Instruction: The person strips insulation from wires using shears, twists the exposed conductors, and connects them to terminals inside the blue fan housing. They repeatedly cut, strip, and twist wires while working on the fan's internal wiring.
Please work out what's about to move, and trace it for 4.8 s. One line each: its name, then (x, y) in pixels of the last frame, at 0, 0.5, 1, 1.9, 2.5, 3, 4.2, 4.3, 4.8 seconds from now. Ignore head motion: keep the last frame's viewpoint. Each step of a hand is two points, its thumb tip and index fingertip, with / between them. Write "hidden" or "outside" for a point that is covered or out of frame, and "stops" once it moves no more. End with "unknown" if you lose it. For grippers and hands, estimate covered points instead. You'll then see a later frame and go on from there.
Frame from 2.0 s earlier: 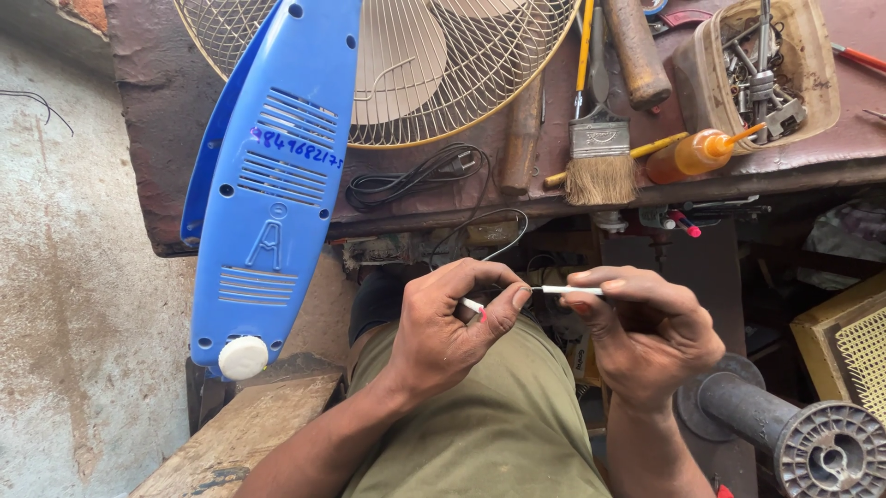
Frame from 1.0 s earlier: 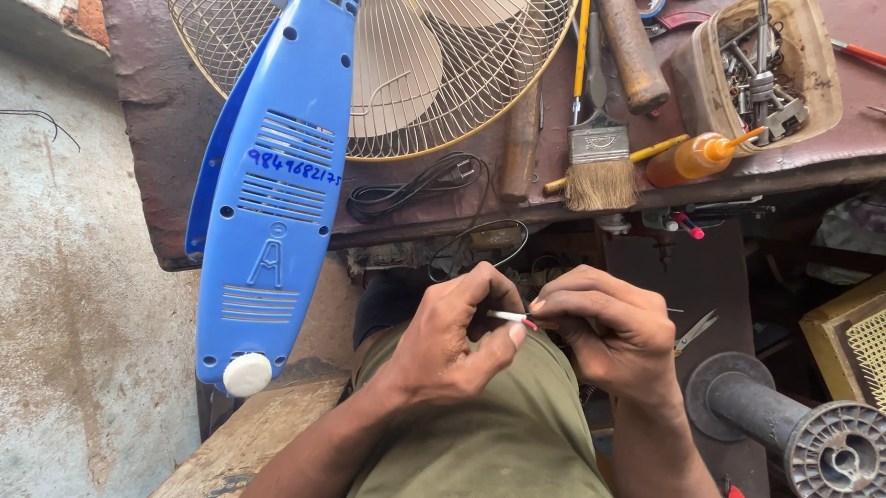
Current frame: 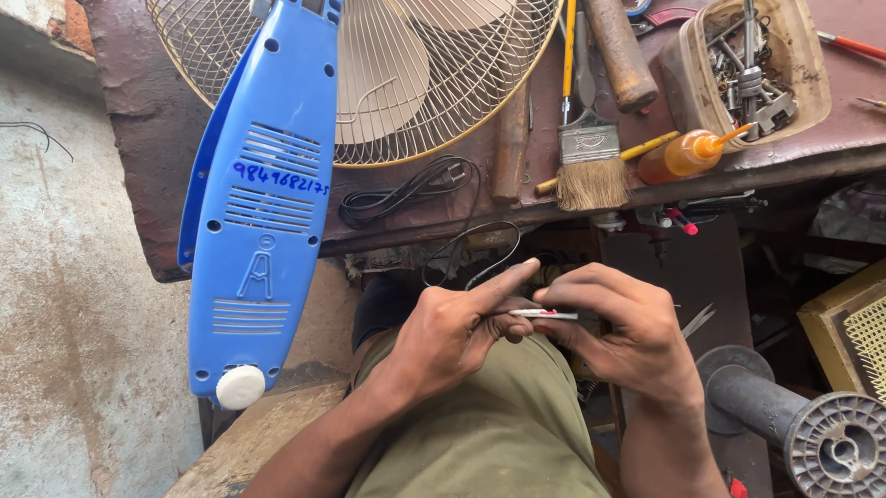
yellow-handled shears: (695, 324) (695, 324) (695, 324) (695, 324) (679, 354) (674, 341) (470, 381) (468, 379) (467, 365)
short wire piece with red and white leads: (529, 314) (530, 325) (533, 296) (517, 295) (434, 298) (516, 299) (405, 366) (397, 370) (402, 353)
left hand: (504, 320)/(532, 254) (528, 338)/(543, 275) (540, 309)/(547, 308) (515, 303)/(521, 293) (434, 299)/(435, 289) (510, 303)/(521, 294) (432, 374)/(438, 357) (430, 373)/(430, 355) (433, 358)/(436, 338)
right hand: (539, 326)/(546, 290) (575, 309)/(586, 292) (566, 292)/(572, 282) (556, 275)/(554, 274) (652, 353)/(660, 370) (664, 338)/(659, 337) (462, 432)/(472, 361) (461, 423)/(474, 364) (478, 379)/(482, 360)

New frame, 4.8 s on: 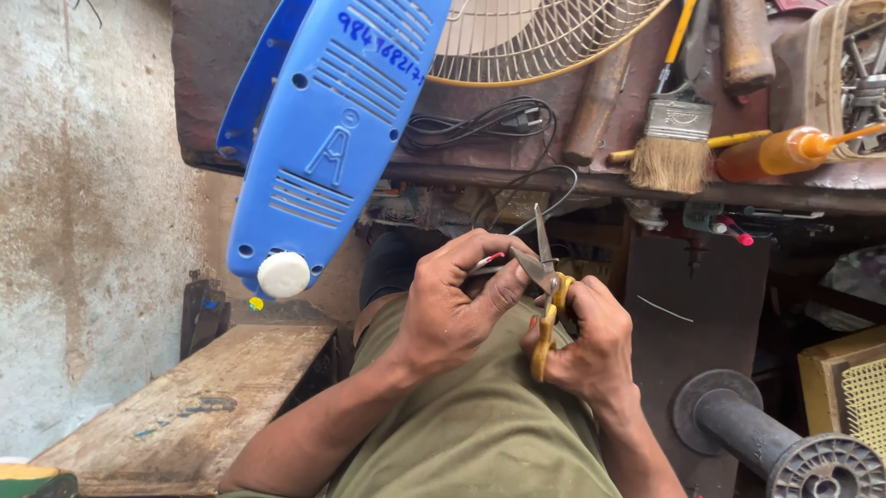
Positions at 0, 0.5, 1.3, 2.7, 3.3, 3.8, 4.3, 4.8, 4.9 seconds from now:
yellow-handled shears: (551, 290) (580, 290) (575, 287) (631, 233) (618, 133) (631, 215) (606, 227) (542, 231) (522, 224)
short wire piece with red and white leads: (490, 263) (490, 255) (518, 264) (484, 139) (468, 113) (441, 113) (432, 122) stops
blue fan housing cover with white knobs: (346, 100) (346, 100) (346, 100) (346, 100) (346, 100) (346, 100) (346, 100) (385, 111) (393, 76)
left hand: (527, 271)/(528, 256) (540, 254)/(545, 253) (547, 279)/(541, 239) (485, 147)/(497, 148) (467, 115)/(457, 114) (440, 132)/(422, 101) (459, 218)/(434, 172) (322, 292)/(321, 281) (278, 269)/(281, 261)
right hand: (538, 319)/(550, 299) (521, 330)/(558, 280) (538, 334)/(585, 306) (563, 269)/(578, 268) (529, 172)/(550, 161) (555, 232)/(579, 226) (540, 250)/(559, 241) (515, 254)/(531, 241) (502, 250)/(522, 233)

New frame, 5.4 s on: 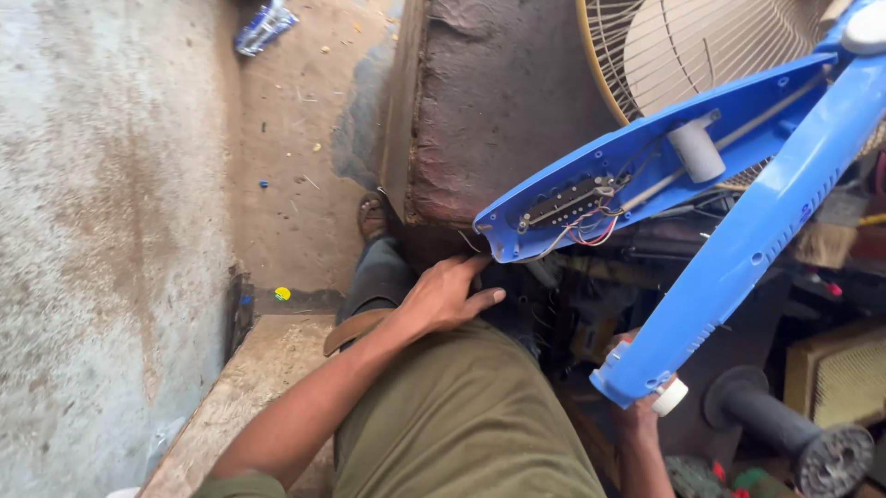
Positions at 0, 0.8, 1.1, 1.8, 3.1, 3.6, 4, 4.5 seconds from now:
yellow-handled shears: (692, 324) (583, 320) (569, 306) (578, 282) (573, 265) (570, 262) stops
white power cord: (551, 246) (556, 258) (544, 244) (548, 250) (548, 222) (542, 225) (541, 222) (550, 215)
left hand: (497, 296)/(489, 262) (552, 277)/(548, 265) (543, 262)/(539, 246) (547, 267)/(545, 241) (546, 246)/(549, 217) (538, 236)/(544, 216) (535, 223)/(543, 212) (541, 212)/(552, 210)
right hand: (627, 344)/(627, 343) (594, 390)/(586, 363) (600, 370)/(586, 332) (584, 336)/(571, 311) (581, 324)/(571, 308) (566, 316)/(581, 307) (562, 319)/(574, 311) (568, 327)/(573, 321)

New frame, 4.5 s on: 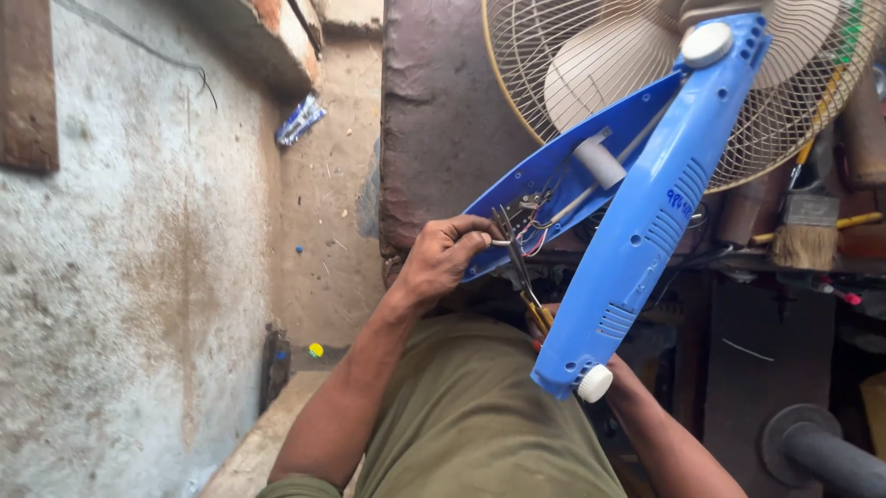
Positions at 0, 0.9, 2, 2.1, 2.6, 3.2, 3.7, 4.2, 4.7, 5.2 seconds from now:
yellow-handled shears: (526, 288) (526, 296) (422, 361) (442, 367) (574, 419) (557, 454) (576, 474) (588, 437) (564, 423) (507, 405)
blue fan housing half with switch and wiring: (570, 173) (570, 173) (570, 173) (570, 173) (570, 173) (570, 173) (570, 173) (570, 173) (570, 173) (599, 216)
white power cord: (496, 242) (498, 247) (460, 468) (476, 483) (539, 437) (566, 378) (577, 354) (613, 330) hidden hidden
left hand: (482, 239)/(495, 237) (488, 243)/(504, 238) (361, 440)/(391, 451) (361, 471)/(390, 493) outside outside (545, 358)/(541, 343) (550, 354)/(534, 318) (409, 310)/(410, 303) (521, 295)/(512, 268)
right hand: (535, 349)/(544, 344) (515, 342)/(534, 342) (437, 390)/(446, 371) (453, 391)/(464, 372) (568, 429)/(582, 437) (554, 459)/(545, 466) (573, 471)/(562, 484) (582, 446)/(575, 453) (556, 430)/(553, 433) (495, 434)/(508, 419)

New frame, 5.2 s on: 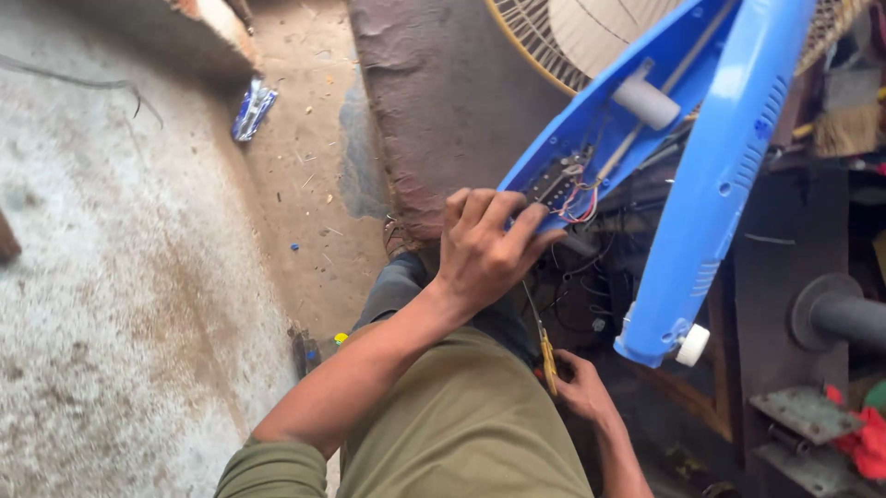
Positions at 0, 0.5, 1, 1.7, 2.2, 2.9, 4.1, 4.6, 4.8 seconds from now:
yellow-handled shears: (544, 340) (548, 338) (544, 324) (548, 337) (549, 338) (555, 314) (575, 284) (570, 290) (569, 276)
blue fan housing half with switch and wiring: (609, 125) (641, 121) (640, 137) (618, 136) (624, 134) (617, 135) (622, 127) stops
left hand: (557, 232)/(542, 206) (571, 216)/(561, 203) (556, 196)/(547, 192) (546, 197)/(539, 187) (538, 202)/(541, 195) (541, 216)/(534, 193) (582, 217)/(587, 199) stops
right hand: (541, 371)/(548, 354) (538, 376)/(547, 355) (534, 369)/(541, 348) (536, 379)/(541, 356) (534, 383)/(538, 359) (524, 357)/(535, 332) (549, 315)/(568, 301) (549, 329)/(546, 311) (539, 309)/(557, 296)

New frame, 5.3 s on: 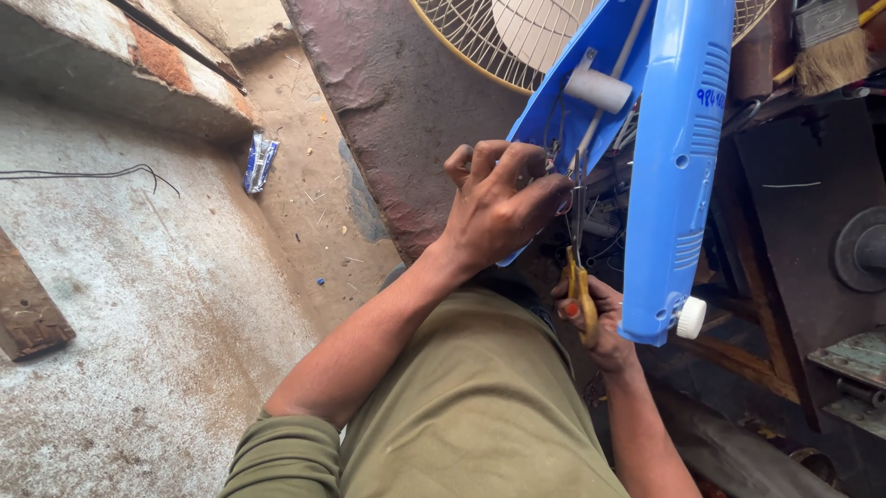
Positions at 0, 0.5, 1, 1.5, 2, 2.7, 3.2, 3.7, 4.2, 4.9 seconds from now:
yellow-handled shears: (577, 266) (575, 239) (581, 234) (584, 226) (606, 252) (572, 242) (576, 255) (577, 233) (579, 228) (579, 224)
left hand: (571, 202)/(567, 184) (559, 193)/(559, 187) (563, 197)/(561, 189) (567, 199)/(565, 183) (568, 195)/(569, 173) (560, 181)/(554, 179) (577, 191)/(572, 179) (567, 191)/(568, 184) (568, 187)/(560, 179) (560, 186)/(552, 173)
right hand: (563, 306)/(559, 289) (542, 280)/(580, 250) (552, 262)/(582, 240) (553, 245)/(579, 234) (559, 274)/(603, 249) (525, 267)/(565, 263) (540, 283)/(557, 284) (539, 268)/(576, 262) (542, 259)/(578, 263) (543, 243)/(575, 250)

